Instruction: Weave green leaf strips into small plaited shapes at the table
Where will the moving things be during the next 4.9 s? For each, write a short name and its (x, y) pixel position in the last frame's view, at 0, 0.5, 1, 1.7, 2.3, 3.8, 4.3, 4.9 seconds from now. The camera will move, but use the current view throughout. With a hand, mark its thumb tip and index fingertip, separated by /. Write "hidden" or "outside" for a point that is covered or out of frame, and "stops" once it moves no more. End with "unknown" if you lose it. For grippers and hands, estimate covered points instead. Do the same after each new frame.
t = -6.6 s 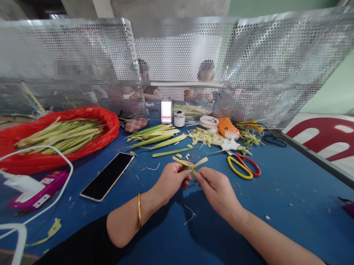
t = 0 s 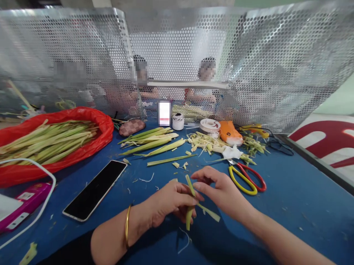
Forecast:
knotted cross-shaped leaf plait: (195, 202) (196, 207) (192, 190) (191, 190) (193, 190) (197, 174) stops
left hand: (199, 202)/(202, 202) (206, 204)/(201, 215) (195, 179)/(200, 189) (196, 184)/(195, 189) (199, 187)/(196, 193) (185, 168)/(181, 164) (185, 173)/(180, 171) (189, 177)/(189, 177)
right hand: (196, 184)/(193, 182) (194, 186)/(199, 193) (204, 165)/(199, 174) (196, 182)/(197, 181) (197, 177)/(199, 184) (200, 172)/(200, 178) stops

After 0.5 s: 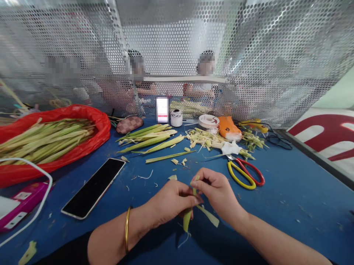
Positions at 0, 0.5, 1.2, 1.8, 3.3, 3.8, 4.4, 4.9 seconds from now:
knotted cross-shaped leaf plait: (194, 202) (190, 186) (189, 186) (191, 186) (195, 170) (196, 170) (195, 171) (193, 175)
left hand: (204, 199)/(199, 211) (193, 175)/(198, 184) (194, 180)/(193, 185) (197, 183)/(194, 189) (183, 164)/(179, 161) (183, 169)/(178, 167) (187, 173)/(186, 173) (187, 174)/(188, 178)
right hand: (192, 182)/(197, 189) (202, 161)/(197, 170) (194, 178)/(195, 177) (195, 173)/(198, 180) (198, 168)/(198, 174) (198, 168)/(198, 171) (197, 170)/(197, 173) (195, 173)/(194, 175)

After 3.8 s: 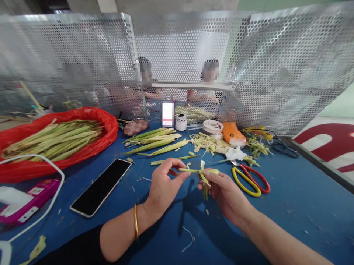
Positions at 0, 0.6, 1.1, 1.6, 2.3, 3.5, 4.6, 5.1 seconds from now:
knotted cross-shaped leaf plait: (201, 173) (200, 174) (198, 178) (197, 181) (196, 183) (195, 182) (194, 184) (190, 178)
left hand: (189, 172)/(184, 170) (192, 176)/(192, 176) (192, 177)/(193, 181) (193, 179)/(191, 181) (196, 186)/(194, 190) (201, 185)/(197, 184) (199, 180)/(199, 190) (198, 181)/(195, 178)
right hand: (204, 171)/(203, 175) (203, 173)/(203, 176) (201, 176)/(199, 178) (198, 179)/(197, 181) (197, 183)/(199, 184) (199, 176)/(199, 178) (203, 174)/(201, 172) (192, 190)/(203, 207)

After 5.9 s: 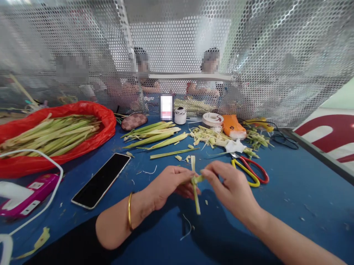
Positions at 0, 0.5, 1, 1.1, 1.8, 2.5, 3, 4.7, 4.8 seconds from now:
knotted cross-shaped leaf plait: (195, 180) (198, 199) (190, 166) (191, 169) (196, 175) (195, 174) (199, 168) (192, 180) (192, 180)
left hand: (200, 175)/(199, 185) (207, 195)/(204, 205) (188, 168)/(194, 166) (191, 171)/(196, 169) (194, 174)/(195, 173) (196, 175)/(192, 182) (195, 168)/(189, 177) (163, 155)/(164, 157) (162, 154)/(163, 157)
right hand: (201, 173)/(204, 183) (198, 176)/(201, 185) (200, 170)/(206, 180) (193, 179)/(202, 188) (191, 178)/(191, 176) (193, 176)/(189, 175) (198, 169)/(194, 171) (229, 240)/(204, 219) (224, 196)/(204, 182)

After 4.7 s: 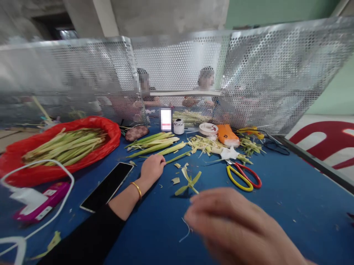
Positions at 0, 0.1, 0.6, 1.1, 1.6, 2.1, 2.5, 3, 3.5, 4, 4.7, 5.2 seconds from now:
wide pale green husk leaf: (172, 149) (172, 149) (172, 149) (169, 146) (187, 151) (179, 154) (175, 155) (176, 149) (167, 153) (175, 153) (177, 153) (188, 142)
left hand: (163, 163)/(164, 165) (162, 162)/(163, 164) (158, 151)/(159, 153) (159, 148)/(159, 150) (171, 155)/(172, 160) (161, 150)/(165, 151) (159, 147)/(163, 149) (157, 143)/(152, 140) (173, 151)/(174, 156) (176, 154)/(178, 154) (178, 163)/(182, 157) (166, 153)/(166, 153)
right hand: (211, 221)/(190, 202) (209, 190)/(193, 179) (213, 172)/(208, 172) (212, 172)/(206, 172) (189, 141)/(191, 146) (186, 150)/(187, 150) (187, 148)/(188, 150) (193, 150)/(194, 153) (183, 157)/(184, 159) (184, 153)/(188, 161) (185, 153)/(189, 158) (191, 151)/(190, 153)

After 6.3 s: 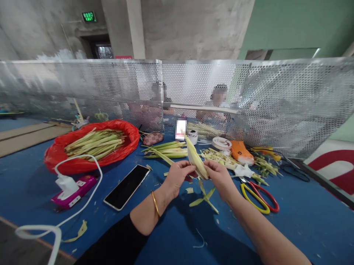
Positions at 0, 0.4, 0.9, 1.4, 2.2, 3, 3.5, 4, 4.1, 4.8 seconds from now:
wide pale green husk leaf: (196, 160) (191, 156) (186, 150) (177, 149) (186, 148) (207, 161) (214, 161) (210, 158) (210, 156) (213, 166)
long narrow green husk strip: (163, 157) (163, 157) (161, 155) (156, 153) (159, 155) (160, 163) (161, 163) stops
pale husk offcut: hidden hidden (205, 148) (221, 146) hidden hidden hidden hidden hidden hidden
crumpled white tissue: (243, 171) (243, 171) (243, 171) (243, 171) (243, 171) (243, 170) (197, 166) (207, 161) (199, 162) (195, 181)
left hand: (197, 168)/(197, 169) (193, 166)/(193, 167) (185, 163)/(184, 160) (170, 157)/(170, 155) (184, 162)/(185, 159) (195, 170)/(198, 173) (197, 172)/(197, 176) (204, 168)/(206, 168) (204, 168)/(206, 168) (197, 162)/(203, 162)
right hand: (200, 164)/(203, 169) (196, 168)/(201, 169) (216, 155)/(217, 157) (240, 150)/(242, 152) (208, 157)/(209, 154) (245, 167)/(249, 171) (197, 184)/(187, 173) (211, 175)/(198, 164) (205, 179)/(192, 168) (197, 181)/(189, 179)

